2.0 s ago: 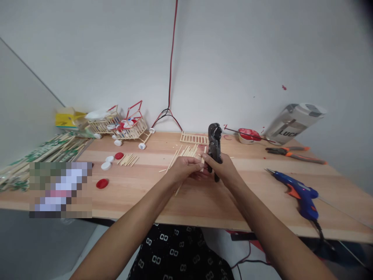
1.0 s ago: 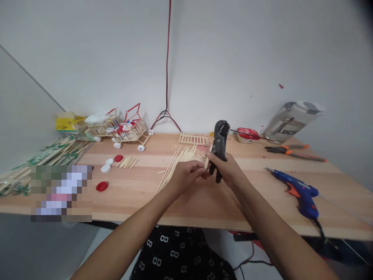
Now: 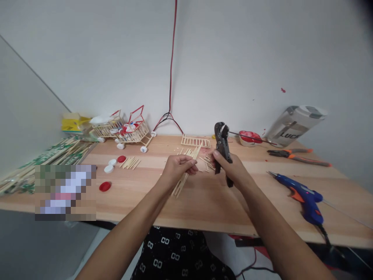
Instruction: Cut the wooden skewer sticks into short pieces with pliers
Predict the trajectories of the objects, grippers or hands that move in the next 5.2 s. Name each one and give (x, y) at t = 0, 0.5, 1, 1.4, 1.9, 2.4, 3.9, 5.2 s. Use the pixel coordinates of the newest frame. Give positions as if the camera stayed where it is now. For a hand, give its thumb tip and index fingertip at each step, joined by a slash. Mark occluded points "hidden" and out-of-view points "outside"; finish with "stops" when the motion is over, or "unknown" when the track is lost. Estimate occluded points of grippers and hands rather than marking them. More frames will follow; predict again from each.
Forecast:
black cutting pliers: (223, 149) (206, 162) (201, 165) (200, 164) (199, 164) (199, 163) (207, 161) (226, 156)
wooden skewer: (197, 153) (183, 145) (187, 152) (187, 153) (189, 155) (194, 154) (197, 176) hidden
left hand: (199, 160)/(197, 165) (180, 154)/(181, 162) (181, 160)/(181, 166) (176, 164)/(177, 167) (177, 166)/(180, 168) (179, 166)/(182, 168) (199, 175)/(203, 184) (119, 162)/(118, 166)
right hand: (213, 152)/(211, 159) (202, 164)/(203, 176) (198, 166)/(200, 180) (196, 168)/(199, 180) (198, 168)/(201, 182) (198, 169)/(204, 183) (199, 169)/(201, 177) (216, 158)/(211, 158)

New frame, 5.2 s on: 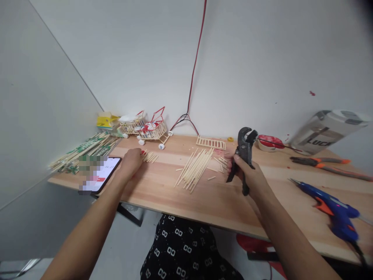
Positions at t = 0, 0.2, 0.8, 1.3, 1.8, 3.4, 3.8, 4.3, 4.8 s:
black cutting pliers: (244, 156) (256, 152) (255, 144) (239, 141) (224, 147) hidden (219, 147) (224, 146) (219, 147)
long wooden skewer: hidden hidden (183, 157) (190, 156) (190, 154) (208, 156) (210, 150) stops
left hand: (142, 155)/(140, 158) (143, 152)/(140, 157) (181, 160)/(180, 163) (188, 159)/(186, 161) (186, 158)/(187, 161) (205, 157)/(208, 159) (207, 159)/(205, 164) stops
right hand: (234, 156)/(228, 157) (246, 152)/(238, 149) (245, 140)/(236, 141) (231, 140)/(225, 142) (215, 148)/(210, 149) unknown

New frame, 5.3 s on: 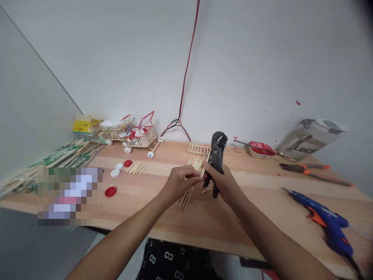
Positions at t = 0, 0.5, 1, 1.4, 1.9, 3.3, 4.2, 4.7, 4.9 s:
black cutting pliers: (216, 159) (216, 159) (216, 159) (215, 159) (209, 159) (201, 175) stops
long wooden skewer: (206, 163) (206, 163) (206, 163) (205, 163) (202, 162) (198, 147) (196, 155) stops
left hand: (204, 179)/(202, 182) (204, 179)/(201, 184) (201, 176)/(202, 185) (205, 181)/(200, 184) (200, 174)/(197, 174) (184, 171)/(183, 172) (178, 175)/(179, 181) (178, 174)/(179, 180) (176, 176)/(178, 179)
right hand: (203, 162)/(206, 175) (203, 163)/(206, 176) (203, 162)/(206, 175) (202, 163)/(206, 175) (200, 166)/(204, 173) (197, 176)/(200, 190) (196, 178)/(195, 190) (196, 178)/(200, 192) (195, 178)/(198, 192)

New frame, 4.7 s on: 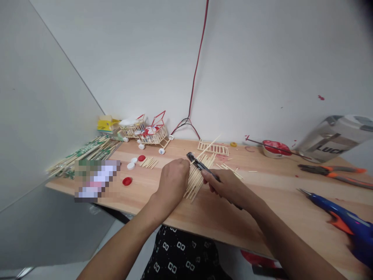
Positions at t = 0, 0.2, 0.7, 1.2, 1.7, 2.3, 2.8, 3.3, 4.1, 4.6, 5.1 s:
black cutting pliers: (207, 171) (206, 170) (205, 172) (199, 176) (196, 175) (195, 176) (198, 172) (198, 172) (199, 169) (207, 166) (206, 166)
long wooden skewer: (205, 150) (204, 150) (203, 153) (199, 159) (196, 158) (194, 158) (197, 154) (197, 155) (165, 154) (165, 154) (162, 155)
left hand: (186, 168)/(187, 173) (184, 169)/(187, 172) (183, 171)/(186, 173) (179, 177)/(183, 179) (177, 177)/(180, 180) (176, 177)/(178, 181) (179, 172)/(181, 177) (178, 173)/(181, 176) (175, 170)/(176, 174) (145, 162)/(146, 163) (163, 156)/(162, 157)
right hand: (203, 172)/(207, 186) (202, 171)/(205, 185) (201, 172)/(206, 187) (196, 178)/(204, 191) (192, 179)/(202, 192) (192, 180)/(201, 192) (195, 176)/(204, 189) (194, 177)/(204, 189) (199, 171)/(207, 186) (207, 165)/(209, 183) (207, 165)/(209, 184)

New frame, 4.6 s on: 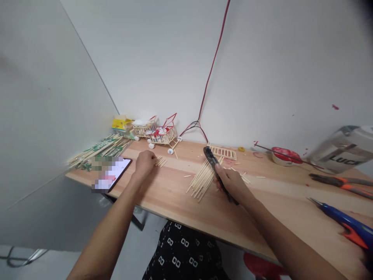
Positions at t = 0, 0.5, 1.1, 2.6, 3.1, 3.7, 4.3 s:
black cutting pliers: (216, 167) (215, 167) (216, 164) (231, 160) stops
long wooden skewer: (175, 153) (175, 154) (189, 155) (223, 163) stops
left hand: (155, 160)/(156, 162) (172, 155)/(171, 157) (176, 158)/(178, 158) (218, 178)/(216, 175) (220, 178)/(214, 172) (218, 175)/(211, 173) (220, 178)/(213, 172)
right hand: (216, 166)/(217, 184) (216, 166)/(217, 185) (216, 166)/(217, 181) (218, 162)/(221, 173) stops

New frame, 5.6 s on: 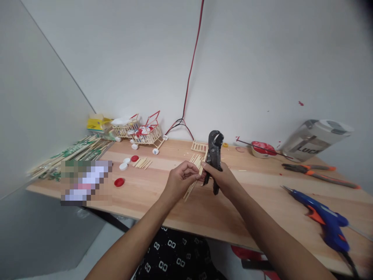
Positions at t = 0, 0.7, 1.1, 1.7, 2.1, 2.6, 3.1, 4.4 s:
black cutting pliers: (214, 158) (207, 159) (207, 160) (201, 169) (201, 169) (201, 170) (199, 171) (193, 171)
long wooden skewer: (203, 163) (198, 165) (191, 155) (195, 148) (196, 152) (195, 153) (194, 155) (166, 158)
left hand: (202, 175)/(196, 172) (200, 172)/(197, 173) (191, 165)/(188, 167) (184, 165)/(184, 168) (183, 166)/(181, 169) (179, 168)/(179, 172) (176, 172)/(180, 175) (168, 171)/(168, 173)
right hand: (201, 162)/(205, 173) (200, 168)/(204, 174) (199, 168)/(199, 170) (198, 173)/(199, 183) (197, 173)/(197, 182) (197, 174)/(197, 184) (196, 174)/(204, 187) (192, 173)/(199, 188)

